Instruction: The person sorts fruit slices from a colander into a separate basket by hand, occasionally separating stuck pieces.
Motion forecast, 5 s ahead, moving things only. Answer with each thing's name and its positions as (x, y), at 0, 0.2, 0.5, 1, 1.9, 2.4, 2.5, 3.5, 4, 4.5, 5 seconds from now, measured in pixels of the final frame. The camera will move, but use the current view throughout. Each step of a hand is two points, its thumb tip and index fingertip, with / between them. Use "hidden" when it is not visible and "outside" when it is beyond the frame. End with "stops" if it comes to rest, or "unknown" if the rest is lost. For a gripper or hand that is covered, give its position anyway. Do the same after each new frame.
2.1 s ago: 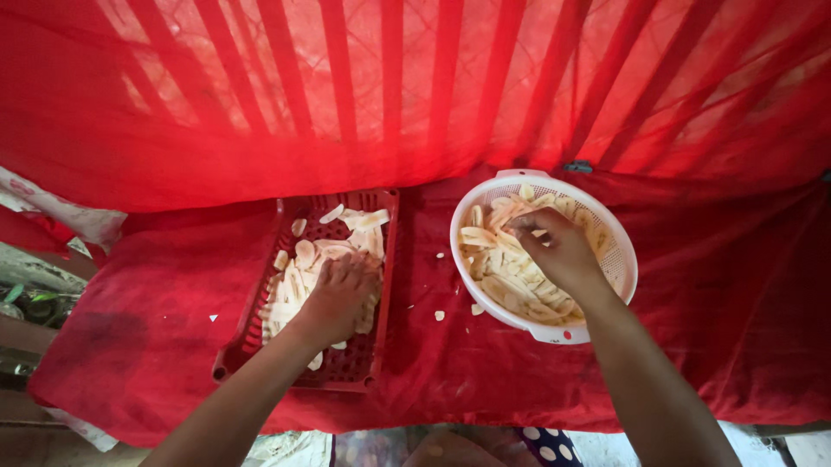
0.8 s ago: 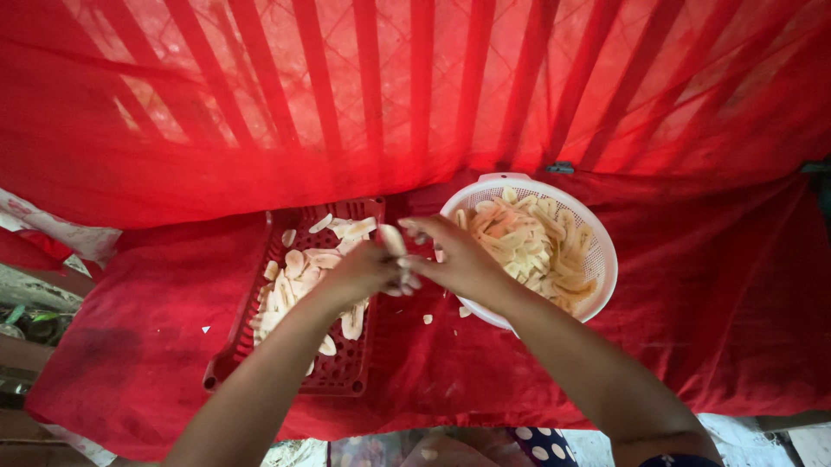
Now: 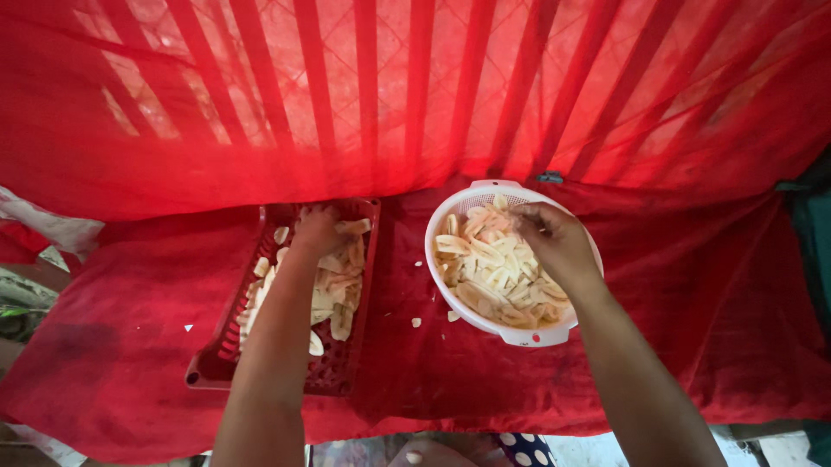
small bunch of banana slices: (352, 227) (355, 229) (357, 222) (384, 205) (375, 226) (391, 221) (398, 224) (433, 242) (508, 228) (493, 231) hidden
left hand: (358, 237)/(337, 212) (366, 234)/(349, 224) (356, 224)/(350, 222) (382, 213)/(379, 193) (365, 225)/(369, 203) (386, 229)/(398, 217) (390, 229)/(411, 224) (426, 230)/(447, 234) (491, 222)/(502, 225) (496, 191)/(507, 191) (454, 251)/(459, 232)
right hand: (517, 227)/(512, 215) (515, 229)/(509, 218) (490, 228)/(486, 218) (411, 232)/(407, 215) (433, 232)/(425, 227) (484, 222)/(480, 206) (484, 219)/(482, 205) (508, 214)/(509, 207) (540, 205)/(535, 199) (506, 233)/(499, 215) (549, 224)/(546, 218)

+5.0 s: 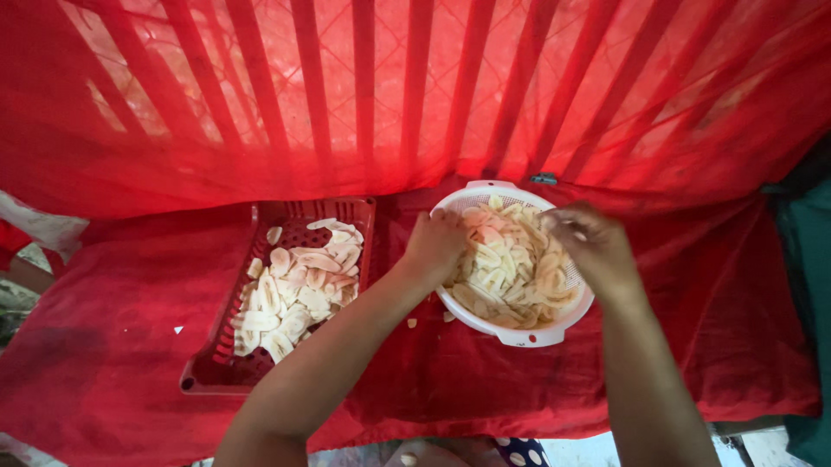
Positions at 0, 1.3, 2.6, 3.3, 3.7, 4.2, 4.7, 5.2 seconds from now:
large bunch of banana slices: (343, 246) (348, 249) (340, 210) (368, 219) (388, 229) (411, 235) (412, 242) (400, 232)
left hand: (452, 251)/(456, 232) (352, 265)/(330, 231) (335, 208)/(338, 193) (367, 221)/(366, 200) (410, 251)/(407, 226) (411, 252)/(411, 225) (416, 259)/(415, 228) (397, 233)/(410, 224)
right hand: (548, 225)/(545, 220) (535, 254)/(535, 240) (367, 234)/(377, 201) (484, 214)/(489, 207) (424, 259)/(407, 232) (485, 216)/(475, 201) (484, 213)/(475, 202) (420, 271)/(410, 244)

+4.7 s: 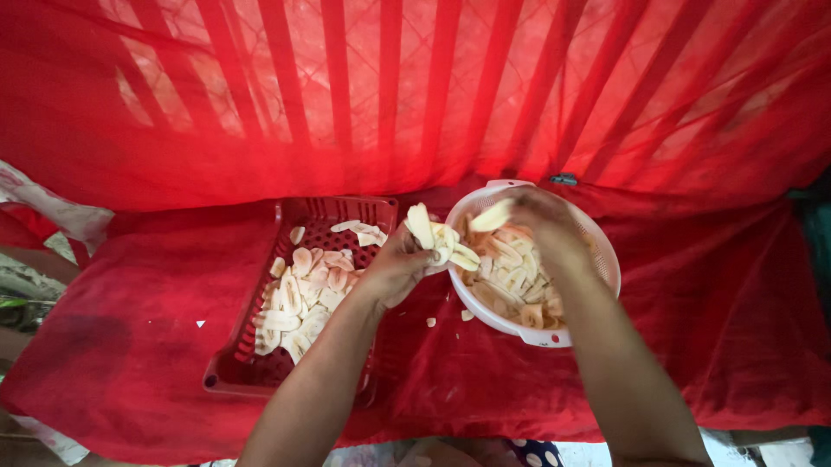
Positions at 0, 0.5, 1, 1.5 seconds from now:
large bunch of banana slices: (439, 239) (428, 229) (432, 229) (424, 225)
left hand: (440, 255)/(439, 225) (421, 230)/(434, 221) (410, 218)/(429, 216) (414, 222)/(443, 226)
right hand: (509, 211)/(500, 200) (446, 268)/(436, 241) (511, 217)/(510, 213) (444, 251)/(429, 226)

